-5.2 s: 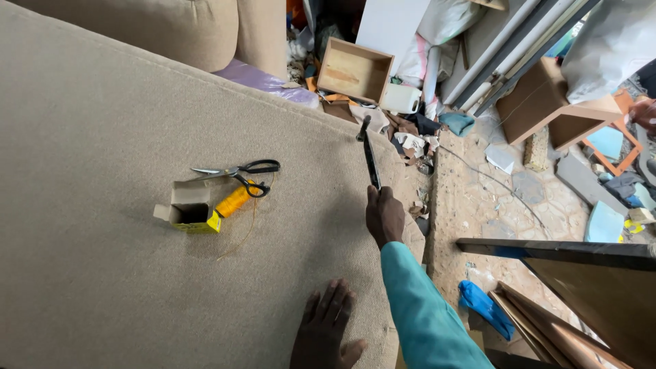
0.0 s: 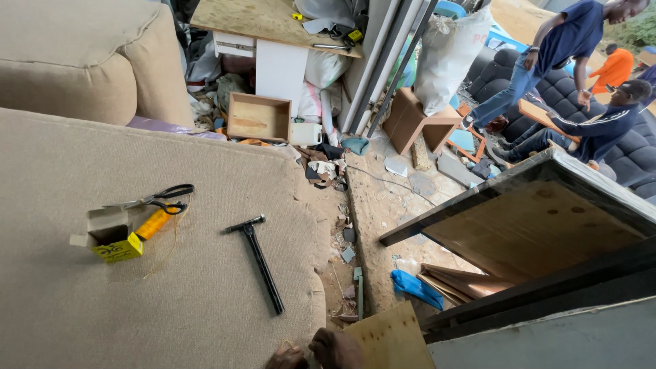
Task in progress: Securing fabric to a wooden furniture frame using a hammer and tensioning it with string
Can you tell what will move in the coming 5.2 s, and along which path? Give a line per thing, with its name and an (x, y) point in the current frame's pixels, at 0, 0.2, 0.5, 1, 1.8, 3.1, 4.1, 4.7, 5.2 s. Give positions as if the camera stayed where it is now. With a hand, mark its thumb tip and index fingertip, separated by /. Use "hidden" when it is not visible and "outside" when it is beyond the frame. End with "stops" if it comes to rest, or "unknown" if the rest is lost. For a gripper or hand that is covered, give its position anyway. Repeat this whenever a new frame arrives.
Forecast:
curved needle: hidden hidden hidden hidden hidden hidden (347, 281) (388, 243) hidden
length of yellow thread: hidden hidden hidden (302, 344) (297, 350) (296, 351) (338, 333) (356, 325) outside

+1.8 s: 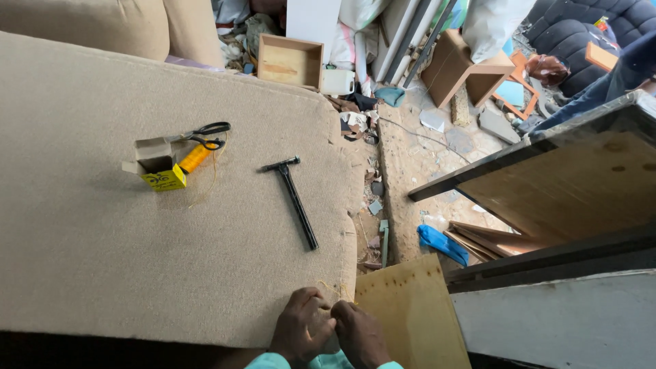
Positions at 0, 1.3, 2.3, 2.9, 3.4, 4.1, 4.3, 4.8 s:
curved needle: hidden hidden (390, 228) (439, 191) hidden hidden hidden hidden
length of yellow thread: (330, 289) (329, 290) (375, 277) (394, 271) (347, 321) (349, 310) (357, 308) (365, 299)
left hand: (332, 320)/(327, 307) (333, 323)/(325, 324) (361, 288)/(363, 313) (326, 283)/(317, 311) (341, 279)/(338, 298) (356, 285)/(346, 303) stops
right hand: (333, 317)/(336, 319) (330, 320)/(332, 319) (401, 237)/(393, 245) (463, 199)/(449, 205) (346, 291)/(339, 286) (345, 310)/(350, 294) (342, 310)/(345, 307) (351, 305)/(351, 293)

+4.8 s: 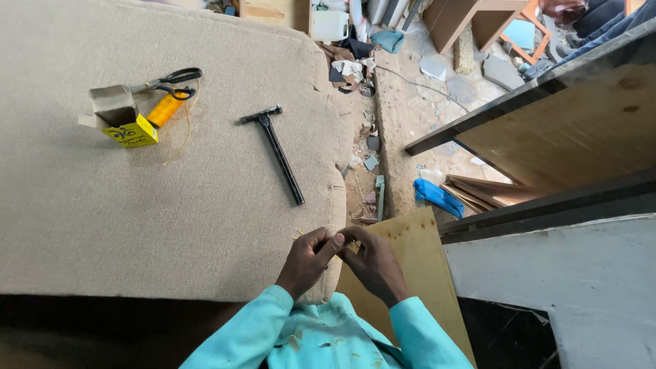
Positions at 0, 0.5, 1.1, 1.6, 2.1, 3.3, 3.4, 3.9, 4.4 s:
curved needle: hidden hidden (440, 154) (358, 222) (375, 232) (333, 250) (333, 248) (330, 241) (330, 240)
length of yellow thread: (354, 246) (354, 262) (386, 231) (349, 267) (378, 243) hidden hidden (336, 279) hidden
left hand: (340, 235)/(334, 253) (339, 233)/(330, 255) (349, 240)/(336, 262) (346, 224)/(338, 248) (346, 246)/(343, 262) (354, 304)/(333, 313) (354, 305)/(334, 315) (350, 302)/(335, 315) (349, 310)/(347, 300)
right hand: (339, 252)/(339, 240) (340, 241)/(339, 247) (448, 178)/(437, 165) (351, 238)/(358, 252) (389, 217)/(398, 239) (347, 241)/(343, 239) (342, 240)/(338, 240) (339, 235)/(335, 235) (338, 234)/(333, 235)

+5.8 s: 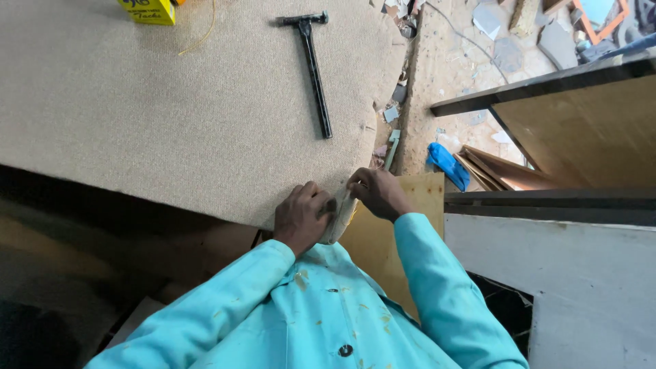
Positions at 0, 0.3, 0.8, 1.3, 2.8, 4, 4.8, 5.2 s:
curved needle: (348, 192) (345, 185) (336, 199) (349, 184) (396, 228) hidden (348, 198) (349, 192)
length of yellow thread: (352, 213) (352, 212) (346, 222) (352, 213) (366, 210) (352, 252) (359, 240) (357, 232)
left hand: (332, 211)/(327, 204) (332, 206)/(329, 203) (338, 209)/(329, 201) (338, 224)/(332, 209) (389, 268)/(377, 246) (344, 238)/(326, 253) (356, 246)/(347, 253) (356, 247)/(346, 257)
right hand: (351, 185)/(352, 183) (349, 187)/(351, 183) (343, 202)/(343, 199) (349, 185)/(352, 188) (414, 232)/(402, 240) (375, 221)/(371, 218) (356, 192)/(359, 187) (354, 190)/(357, 184)

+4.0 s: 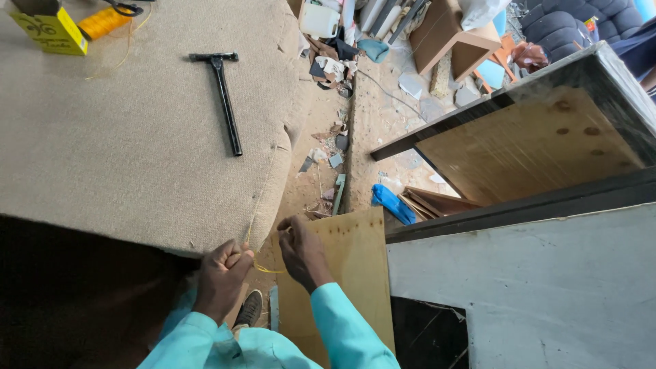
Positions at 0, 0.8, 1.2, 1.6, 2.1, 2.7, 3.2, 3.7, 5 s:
curved needle: hidden (259, 213) (259, 208) (261, 209) (258, 213) (259, 214) (252, 236) (260, 216) hidden
length of yellow thread: (260, 268) (270, 256) (270, 249) (270, 243) (268, 238) (271, 240) (267, 244) (269, 241) (309, 230)
left hand: (250, 252)/(228, 268) (266, 262)/(254, 269) (265, 262)/(251, 271) (293, 286)/(289, 277) (236, 234)/(239, 230) (243, 238)/(243, 239) (241, 237)/(238, 240) (245, 251)/(242, 237) (231, 229)/(226, 251)
right hand: (285, 234)/(282, 233) (265, 207)/(270, 202) (264, 205)/(268, 200) (262, 211)/(266, 207) (261, 212)/(268, 206) (267, 211)/(269, 208) (261, 227)/(263, 224) (268, 210)/(271, 207) (406, 195)/(395, 201)

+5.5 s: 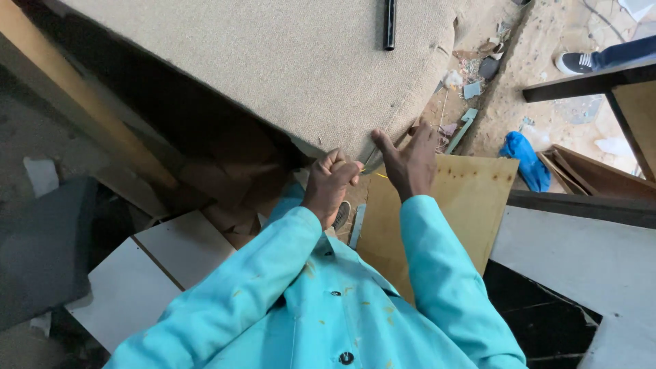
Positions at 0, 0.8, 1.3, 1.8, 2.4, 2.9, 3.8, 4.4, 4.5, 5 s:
curved needle: (402, 136) (393, 147) (384, 132) (382, 137) (378, 138) (368, 156) (348, 194) (366, 169) (368, 165) (381, 147)
length of yellow thread: (377, 174) (387, 169) (393, 166) (398, 163) (388, 164) (378, 165) (376, 149) (455, 186) (440, 187) (374, 179)
left hand: (361, 168)/(341, 178) (371, 195)/(359, 205) (373, 205)/(366, 212) (402, 227)/(394, 212) (364, 162)/(362, 153) (365, 193)/(359, 190) (357, 196)/(349, 192) (380, 166)/(351, 176) (367, 161)/(349, 176) (367, 189)/(350, 196)
right hand: (373, 135)/(419, 123) (414, 138)/(406, 138) (398, 125)/(392, 124) (389, 128)/(385, 130) (388, 131)/(391, 125) (383, 141)/(380, 139) (350, 200)/(349, 194) (629, 176)/(608, 183) (561, 166)/(547, 162) (393, 144)/(396, 141)

